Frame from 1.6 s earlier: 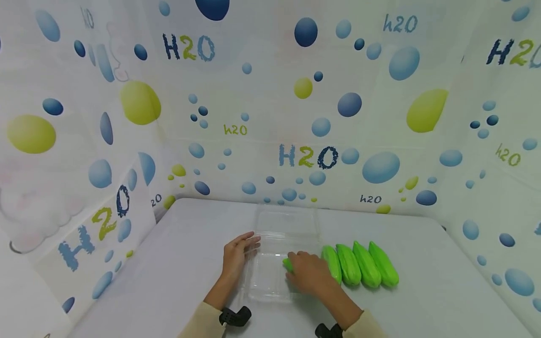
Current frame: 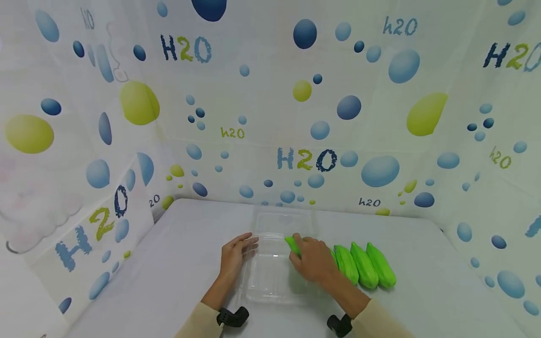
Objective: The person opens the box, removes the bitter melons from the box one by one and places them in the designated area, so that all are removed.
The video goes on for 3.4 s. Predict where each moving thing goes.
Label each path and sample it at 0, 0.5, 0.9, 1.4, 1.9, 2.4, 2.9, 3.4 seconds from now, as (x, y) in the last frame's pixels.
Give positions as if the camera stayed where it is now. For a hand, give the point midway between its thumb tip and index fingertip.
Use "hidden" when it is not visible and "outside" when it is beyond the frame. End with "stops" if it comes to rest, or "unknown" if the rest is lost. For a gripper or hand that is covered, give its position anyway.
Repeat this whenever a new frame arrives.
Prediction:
green bitter melon: (303, 254) (316, 246) (327, 243) (347, 240) (366, 239) (380, 243) (390, 248) (395, 253)
right hand: (288, 243) (301, 234) (312, 230) (333, 228) (352, 227) (366, 231) (377, 238) (381, 241)

